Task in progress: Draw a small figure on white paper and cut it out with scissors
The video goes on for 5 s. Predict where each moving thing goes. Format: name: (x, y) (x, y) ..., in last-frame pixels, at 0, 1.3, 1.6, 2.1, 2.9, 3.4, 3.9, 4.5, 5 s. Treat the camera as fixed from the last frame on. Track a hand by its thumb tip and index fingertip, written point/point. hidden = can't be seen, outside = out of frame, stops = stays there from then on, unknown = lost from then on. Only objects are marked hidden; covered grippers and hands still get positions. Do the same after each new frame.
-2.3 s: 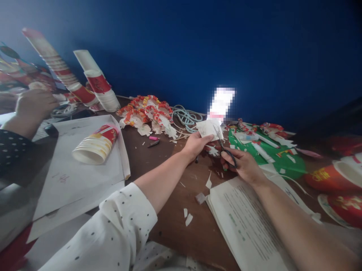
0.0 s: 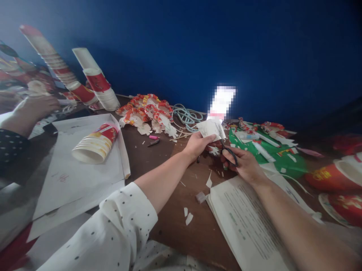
small white paper piece with a drawing: (211, 129) (215, 134) (217, 132) (224, 135) stops
black-handled scissors: (225, 149) (228, 147) (230, 147) (235, 149) (236, 150) (235, 150) (235, 150) (238, 147) hidden
left hand: (217, 135)/(216, 136) (217, 134)/(215, 134) (214, 125)/(212, 131) (219, 136)/(218, 138) stops
right hand: (221, 151)/(217, 149) (225, 149)/(224, 154) (228, 149)/(223, 148) (230, 146)/(229, 153) (230, 146)/(230, 151) (231, 147)/(230, 152) (230, 146)/(230, 153) (231, 144)/(230, 147) unknown

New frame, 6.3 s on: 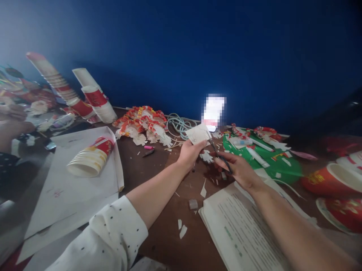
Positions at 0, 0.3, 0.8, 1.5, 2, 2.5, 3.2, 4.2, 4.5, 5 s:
left hand: (208, 141)/(205, 140) (207, 143)/(206, 143) (207, 143)/(205, 144) (207, 144)/(205, 144) (207, 144)/(204, 144) (207, 143)/(204, 145) (207, 145)/(205, 147) stops
right hand: (214, 158)/(209, 155) (214, 158)/(211, 156) (213, 159)/(210, 157) (215, 161)/(211, 160) (215, 160)/(211, 160) (213, 162)/(210, 159) (215, 161)/(211, 159) (217, 162)/(213, 162) (215, 161)/(211, 159) (216, 162)/(215, 165)

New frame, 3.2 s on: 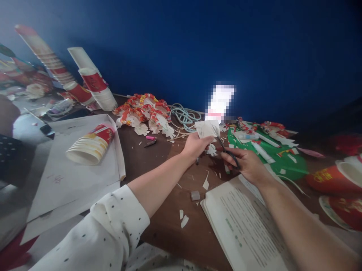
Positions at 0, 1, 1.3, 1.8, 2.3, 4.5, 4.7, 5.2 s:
small white paper piece with a drawing: (208, 129) (208, 130) (209, 130) (209, 130) (207, 133) (224, 149) stops
black-handled scissors: (225, 150) (225, 150) (225, 150) (225, 149) (224, 151) hidden (235, 159) (236, 159)
left hand: (213, 137)/(210, 139) (213, 138)/(211, 139) (214, 139)/(212, 140) (214, 139)/(211, 141) (210, 129)/(207, 129) (223, 138)/(217, 139) stops
right hand: (221, 154)/(215, 152) (222, 155)/(218, 155) (221, 154)/(216, 152) (222, 154)/(220, 158) (222, 157)/(215, 153) unknown

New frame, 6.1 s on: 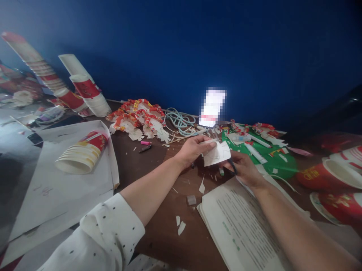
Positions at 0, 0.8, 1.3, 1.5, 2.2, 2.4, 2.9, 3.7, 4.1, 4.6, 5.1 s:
small white paper piece with a drawing: (217, 154) (217, 152) (210, 154) (211, 151) (214, 143) (213, 142) (211, 138) (204, 130) stops
black-handled scissors: (229, 163) (227, 162) (231, 141) (231, 142) (243, 139) (239, 139) (235, 140) (218, 151) stops
left hand: (216, 143)/(211, 145) (216, 142)/(210, 144) (213, 148)/(209, 143) (215, 147)/(212, 141) (213, 147)/(213, 141) (212, 146)/(212, 141) (217, 145)/(212, 142) (209, 137)/(207, 136) stops
right hand: (220, 163)/(219, 162) (216, 161)/(221, 164) (221, 151)/(222, 140) (219, 152)/(222, 142) (230, 145)/(230, 136) (227, 147)/(227, 138) (222, 148)/(222, 141) (215, 155)/(210, 152) stops

